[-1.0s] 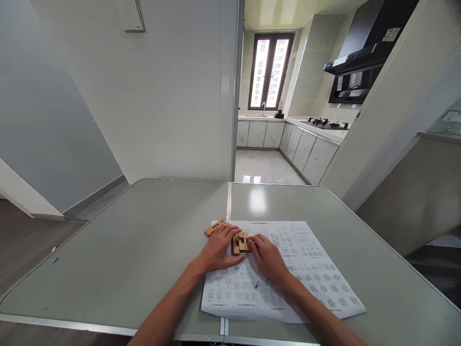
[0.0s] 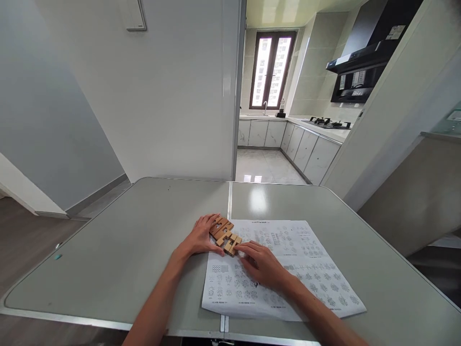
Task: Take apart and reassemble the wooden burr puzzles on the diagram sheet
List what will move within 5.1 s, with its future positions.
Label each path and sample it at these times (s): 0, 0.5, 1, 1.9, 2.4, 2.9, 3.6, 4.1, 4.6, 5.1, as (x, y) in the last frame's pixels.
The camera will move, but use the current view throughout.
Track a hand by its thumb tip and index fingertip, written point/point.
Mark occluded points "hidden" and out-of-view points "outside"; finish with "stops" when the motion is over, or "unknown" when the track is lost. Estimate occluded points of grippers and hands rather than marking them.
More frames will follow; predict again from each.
dark wooden puzzle slat with a slot: (216, 224) (216, 222) (215, 221) (220, 220) (219, 223) (220, 219) (218, 215) (218, 214) (216, 213) (224, 224)
left hand: (222, 254)/(222, 215) (214, 221)/(212, 217) (215, 222)/(208, 228) (216, 220)/(215, 225) (221, 225)/(214, 228) (218, 224)/(214, 229) (217, 221)/(215, 232) (219, 222)/(217, 226) (216, 213)/(213, 223) (222, 225)/(218, 234)
right hand: (244, 259)/(232, 251) (247, 251)/(237, 250) (248, 251)/(241, 254) (249, 250)/(241, 253) (249, 252)/(241, 254) stops

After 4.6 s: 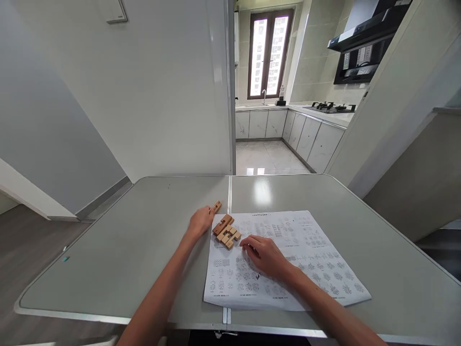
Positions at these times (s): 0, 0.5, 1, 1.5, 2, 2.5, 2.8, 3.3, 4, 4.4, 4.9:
dark wooden puzzle slat with a slot: (215, 209) (224, 219) (223, 217) (221, 212) (220, 212) (223, 212) (223, 210) (253, 220) (261, 226) (254, 221) (255, 220)
dark wooden puzzle slat with a notch: (221, 224) (223, 225) (225, 221) (224, 218) (223, 217) (224, 216) (234, 218) (257, 223) (270, 238) (272, 238) (272, 229)
dark wooden puzzle slat with a notch: (226, 225) (226, 225) (228, 223) (227, 221) (226, 220) (225, 220) (235, 224) (258, 232) (271, 246) (263, 251) (263, 251)
left hand: (215, 208)/(213, 218) (221, 220)/(219, 229) (227, 226)/(217, 228) (224, 228)/(223, 221) (226, 226)/(220, 215) (222, 226)/(223, 220) (219, 224)/(221, 217) (262, 229)/(255, 228) (271, 232)/(263, 234) (258, 224)/(253, 231) (258, 225)/(255, 229)
right hand: (247, 246)/(241, 248) (246, 246)/(240, 249) (247, 246)/(240, 248) (248, 245)/(242, 247) (248, 245)/(241, 248) (248, 245)/(241, 248) (249, 245)/(242, 248) (257, 224)/(252, 228) (275, 225)/(273, 229) (279, 222)/(275, 226) (282, 219)/(279, 224)

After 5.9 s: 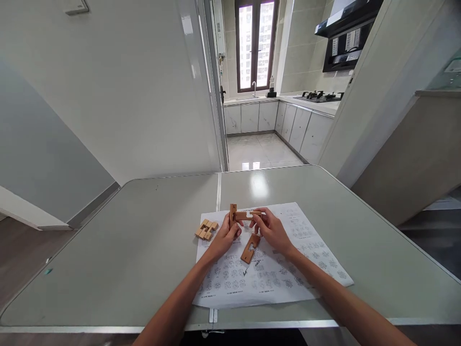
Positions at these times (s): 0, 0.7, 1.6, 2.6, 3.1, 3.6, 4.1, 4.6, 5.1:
dark wooden puzzle slat with a notch: (246, 216) (242, 221) (241, 224) stops
left hand: (240, 222)/(241, 219) (238, 225)/(240, 214) (240, 227)/(238, 207) (243, 228)/(244, 209) (243, 228)/(243, 208) (242, 228)/(242, 208) (231, 217)/(239, 219) (230, 216)/(236, 222) (226, 215)/(232, 221)
right hand: (254, 215)/(253, 215) (252, 222)/(248, 225) (249, 227)/(244, 229) (245, 228)/(240, 229) (246, 228)/(240, 229) (245, 228)/(240, 229) (244, 225)/(239, 226) (241, 228)/(236, 229) (248, 248)/(250, 223)

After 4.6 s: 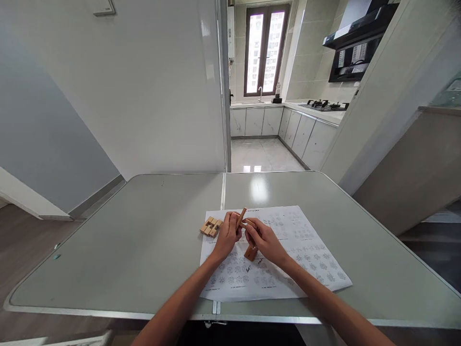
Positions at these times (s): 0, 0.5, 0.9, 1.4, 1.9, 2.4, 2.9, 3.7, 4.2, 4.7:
dark wooden puzzle slat with a slot: (241, 216) (237, 217) (239, 217) (235, 243) (231, 256) (229, 258) (226, 263) (230, 261) (246, 228) (247, 229)
dark wooden puzzle slat with a notch: (243, 223) (244, 224) (243, 228) (241, 236) (239, 248) (238, 251) (238, 255) (241, 253) (243, 233) (243, 234)
dark wooden puzzle slat with a notch: (252, 250) (254, 247) (260, 237) (250, 237) (249, 247) (247, 256) (246, 261) (240, 255) (237, 227) (237, 227)
left hand: (236, 214)/(241, 220) (232, 212)/(237, 219) (235, 212)/(237, 222) (245, 229)/(237, 243) (250, 238)/(245, 251) (250, 243)/(245, 253) (251, 249)/(245, 257) (249, 235)/(248, 244) (235, 215)/(237, 223) (235, 214)/(235, 221)
right hand: (247, 225)/(242, 226) (252, 245)/(255, 222) (255, 247)/(261, 221) (254, 263)/(246, 216) (257, 274)/(240, 224) (257, 287)/(240, 232) (256, 293)/(239, 237) (247, 275)/(230, 236) (232, 238)/(243, 214) (230, 238)/(244, 216)

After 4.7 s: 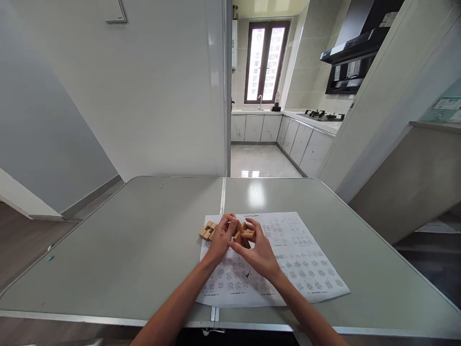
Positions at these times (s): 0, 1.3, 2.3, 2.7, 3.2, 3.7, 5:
dark wooden puzzle slat with a slot: (247, 234) (282, 212) (290, 210) stops
dark wooden puzzle slat with a notch: (243, 238) (282, 213) (289, 212) stops
dark wooden puzzle slat with a notch: (238, 232) (279, 210) (288, 208) stops
light wooden notched puzzle block: (205, 230) hidden (210, 231) (202, 233) (198, 234) (204, 237) (228, 220)
light wooden notched puzzle block: (210, 231) (210, 228) (213, 232) (209, 232) (205, 234) (211, 236) (251, 216)
light wooden notched puzzle block: (214, 234) hidden (217, 232) (216, 233) (211, 237) (219, 240) (239, 243)
left hand: (236, 219)/(235, 226) (220, 223)/(221, 217) (221, 244)/(218, 220) (210, 247)/(206, 223) (208, 241)/(208, 229) (214, 244)/(212, 231) (234, 226)/(237, 224)
right hand: (230, 242)/(244, 220) (273, 216)/(285, 203) (282, 210)/(292, 206) (263, 219)/(263, 208) (208, 243)/(208, 229) (226, 239)/(222, 234) (254, 213)/(250, 216)

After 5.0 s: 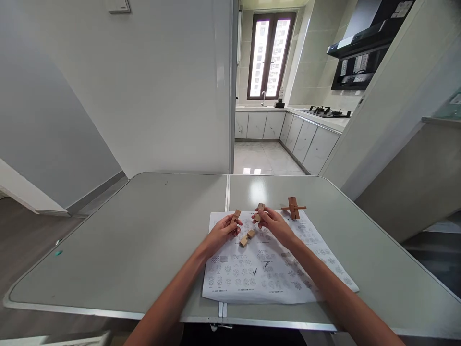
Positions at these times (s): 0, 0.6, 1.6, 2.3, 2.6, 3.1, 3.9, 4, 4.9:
light wooden notched puzzle block: (236, 216) (236, 216) (243, 218) (242, 220) (241, 220) (239, 223) (241, 224) (241, 225) (239, 221)
light wooden notched puzzle block: (259, 212) (254, 215) (242, 221) (242, 221) stops
left hand: (240, 223)/(242, 221) (238, 220)/(242, 219) (242, 226)/(245, 214) (242, 225)/(247, 221) (243, 227)/(242, 211) (242, 224)/(243, 217) stops
right hand: (260, 210)/(255, 213) (258, 211)/(254, 221) (249, 226)/(247, 223) (250, 227)/(245, 223) (250, 225)/(246, 225) (249, 224)/(247, 224) (248, 224)/(247, 221) (248, 225)/(246, 222) (249, 225)/(248, 218)

